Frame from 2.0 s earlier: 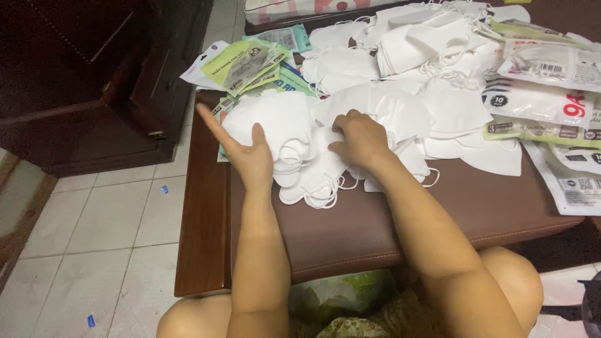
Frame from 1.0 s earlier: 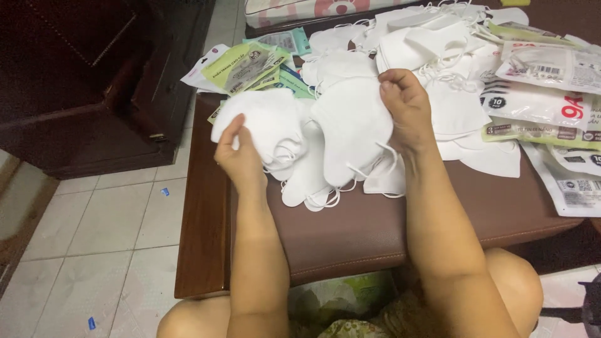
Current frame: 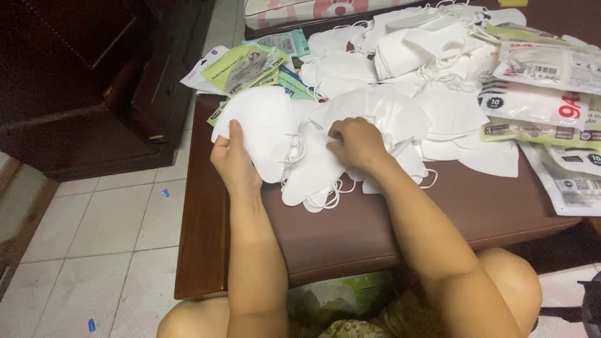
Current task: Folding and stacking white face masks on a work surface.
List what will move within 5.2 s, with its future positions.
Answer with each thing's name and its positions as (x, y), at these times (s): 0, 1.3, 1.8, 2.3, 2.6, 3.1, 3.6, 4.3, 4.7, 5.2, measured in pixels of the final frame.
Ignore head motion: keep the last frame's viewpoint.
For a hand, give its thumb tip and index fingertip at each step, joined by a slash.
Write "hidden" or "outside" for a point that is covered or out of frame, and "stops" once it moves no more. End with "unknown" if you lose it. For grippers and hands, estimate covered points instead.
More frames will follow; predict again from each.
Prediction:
stack of white face masks: (258, 130) (283, 135) (281, 135) (301, 146) (253, 129) (256, 131) (305, 147) (257, 129) (269, 133) (248, 127)
white face mask: hidden (353, 127) (342, 116) (304, 139) (252, 123) hidden hidden hidden hidden hidden
white face mask: hidden hidden hidden hidden (312, 160) (327, 137) (307, 141) (257, 120) hidden hidden
white face mask: hidden hidden hidden hidden hidden hidden hidden (318, 158) (325, 107) (248, 119)
left hand: (235, 118)/(240, 119) (263, 121)/(262, 125) (260, 119)/(256, 121) (286, 123)/(281, 126) (226, 121)/(228, 122) (237, 119)/(235, 119) (299, 128)/(294, 126) (233, 119)/(230, 120) (251, 122)/(250, 122) (226, 120)/(224, 120)
right hand: (332, 144)/(332, 134) (350, 103)/(363, 86) (367, 95)/(370, 88) (325, 114)/(328, 107) (329, 158)/(330, 132) (345, 122)/(349, 113) (322, 122)/(328, 115) (334, 137)/(332, 127) (354, 95)/(359, 89) (321, 156)/(322, 126)

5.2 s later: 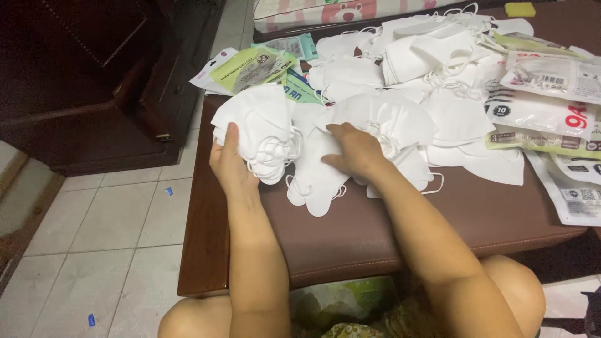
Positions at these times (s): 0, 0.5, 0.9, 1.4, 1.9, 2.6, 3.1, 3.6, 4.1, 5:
stack of white face masks: (257, 127) (249, 126) (280, 133) (309, 143) (301, 141) (298, 149) (312, 149) (301, 144) (301, 144) (294, 143)
white face mask: (317, 167) (323, 145) (370, 121) (373, 126) (372, 125) (323, 149) (315, 147) (305, 142) hidden hidden
white face mask: hidden hidden hidden hidden hidden hidden hidden (373, 122) (357, 123) (295, 137)
left hand: (236, 119)/(233, 119) (226, 119)/(222, 117) (263, 119)/(256, 119) (296, 126)/(290, 124) (284, 123)/(278, 121) (293, 131)/(284, 129) (307, 125)/(303, 116) (283, 134)/(292, 121) (282, 123)/(283, 115) (273, 130)/(272, 119)
right hand: (327, 158)/(329, 129) (342, 130)/(344, 121) (391, 98)/(397, 82) (393, 117)/(405, 104) (397, 119)/(405, 106) (346, 113)/(346, 105) (333, 118)/(329, 111) (385, 122)/(405, 96) (364, 111)/(375, 88) (395, 98)/(399, 86)

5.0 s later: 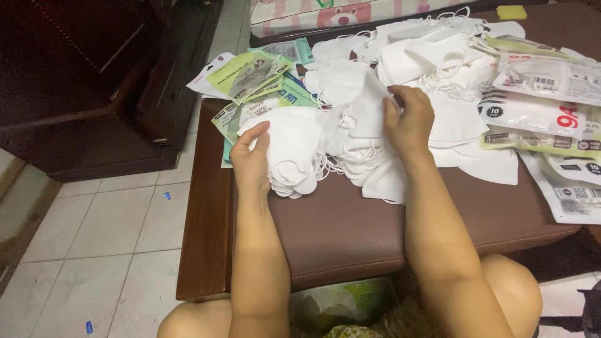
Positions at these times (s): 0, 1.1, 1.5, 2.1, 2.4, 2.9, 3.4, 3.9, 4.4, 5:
stack of white face masks: (288, 146) (240, 131) (232, 132) (297, 164) (306, 160) (304, 144) (289, 144) (300, 148) (305, 154) (304, 149)
white face mask: (364, 108) (238, 124) hidden hidden hidden hidden hidden hidden hidden hidden
white face mask: hidden (299, 147) (302, 145) (308, 136) (313, 139) (304, 138) hidden hidden hidden hidden
white face mask: hidden hidden hidden hidden hidden hidden (359, 124) (366, 98) (327, 156) (314, 143)
left hand: (267, 134)/(266, 123) (212, 129)/(219, 127) (206, 129)/(211, 128) (278, 123)/(283, 126) (293, 129)/(297, 131) (275, 127)/(267, 107) (272, 133)/(222, 108) (280, 141)/(285, 127) (305, 131)/(305, 131) (285, 124)/(289, 129)
right hand: (388, 101)/(391, 90) (305, 150)/(304, 118) (321, 131)/(322, 123) (339, 127)/(342, 121) (337, 121)/(341, 118) (330, 122)/(333, 119) (383, 107)/(397, 94) (403, 83)/(404, 81) (333, 121)/(334, 115) (342, 126)/(343, 115)

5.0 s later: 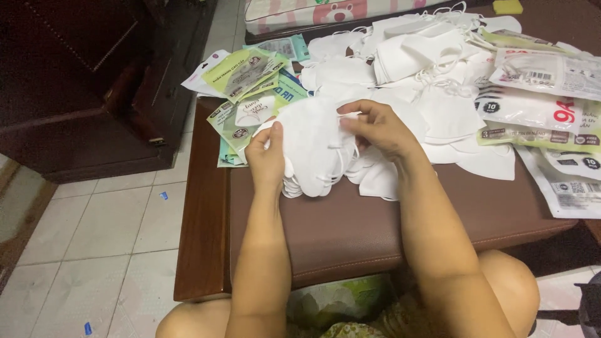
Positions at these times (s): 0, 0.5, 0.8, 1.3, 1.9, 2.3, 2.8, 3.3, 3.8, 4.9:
stack of white face masks: (302, 148) (293, 142) (304, 151) (296, 139) (286, 137) (293, 140) (299, 151) (303, 151) (287, 131) (287, 132)
white face mask: (313, 143) (293, 137) hidden hidden hidden hidden hidden hidden hidden hidden
white face mask: hidden (361, 113) (321, 142) (298, 134) (287, 132) (295, 136) hidden hidden hidden hidden
white face mask: hidden hidden hidden hidden hidden (347, 123) (327, 102) (305, 132) (287, 120) hidden
white face mask: hidden hidden hidden hidden hidden hidden hidden hidden (345, 122) (287, 120)
left hand: (283, 123)/(287, 128) (263, 125)/(274, 134) (288, 121)/(291, 125) (276, 122)/(273, 123) (262, 120)/(260, 120) (271, 122)/(269, 123) (283, 131)/(280, 131) (286, 127)/(283, 127) (262, 125)/(261, 121) (266, 129)/(255, 122)
right hand: (341, 124)/(341, 114) (386, 88)/(391, 67) (344, 111)/(349, 93) (398, 106)/(416, 91) (359, 112)/(370, 96) (351, 126)/(356, 101) (353, 100)/(356, 95) (318, 134)/(323, 129) (357, 125)/(370, 98) (346, 106)/(358, 81)

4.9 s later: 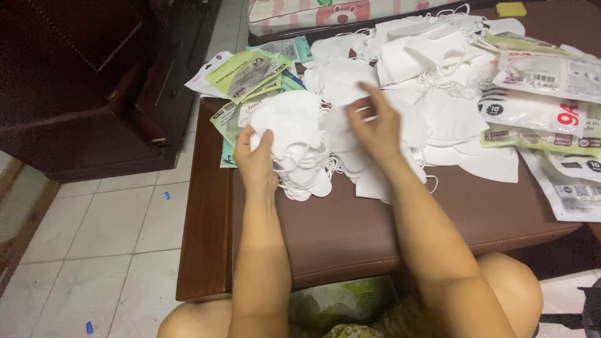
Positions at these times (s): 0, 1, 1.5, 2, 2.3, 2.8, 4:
stack of white face masks: (289, 134) (282, 136) (287, 138) (301, 140) (285, 135) (278, 141) (273, 136)
white face mask: hidden (344, 110) (351, 95) (301, 130) (284, 126) hidden hidden
white face mask: hidden hidden hidden hidden (352, 135) (344, 115) (274, 135)
left hand: (269, 131)/(258, 124) (263, 134)/(256, 123) (268, 135)/(266, 124) (283, 125)/(281, 125) (273, 127)/(262, 120) (261, 135)/(258, 123) (255, 135)/(254, 120)
right hand: (349, 109)/(361, 84) (371, 99)/(362, 92) (380, 90)/(395, 72) (338, 115)/(345, 94) (358, 125)/(375, 99) (377, 89)/(379, 82) (343, 113)/(348, 104)

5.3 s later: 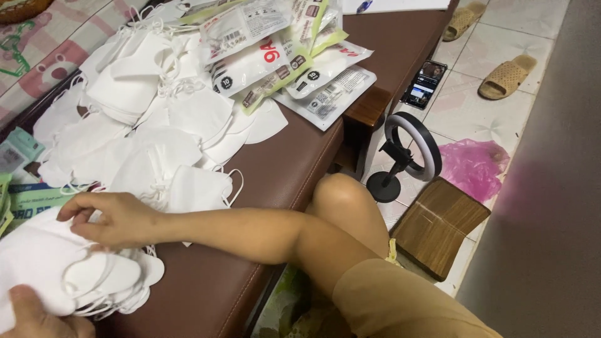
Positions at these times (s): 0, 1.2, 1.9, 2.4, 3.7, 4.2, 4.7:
stack of white face masks: (56, 268) (25, 304) (42, 261) (38, 266) (45, 269) outside outside
white face mask: hidden (47, 208) (35, 255) (30, 260) hidden hidden hidden
white face mask: hidden hidden hidden hidden (84, 225) outside outside
left hand: (22, 285)/(16, 276) outside (47, 270)/outside (55, 260)/outside outside/(28, 266) outside outside
right hand: (77, 231)/(62, 221) (67, 189)/(66, 179) (52, 257)/(45, 176) (39, 247)/(44, 177) (80, 181)/(76, 173) (121, 238)/(106, 213) (116, 244)/(105, 216)

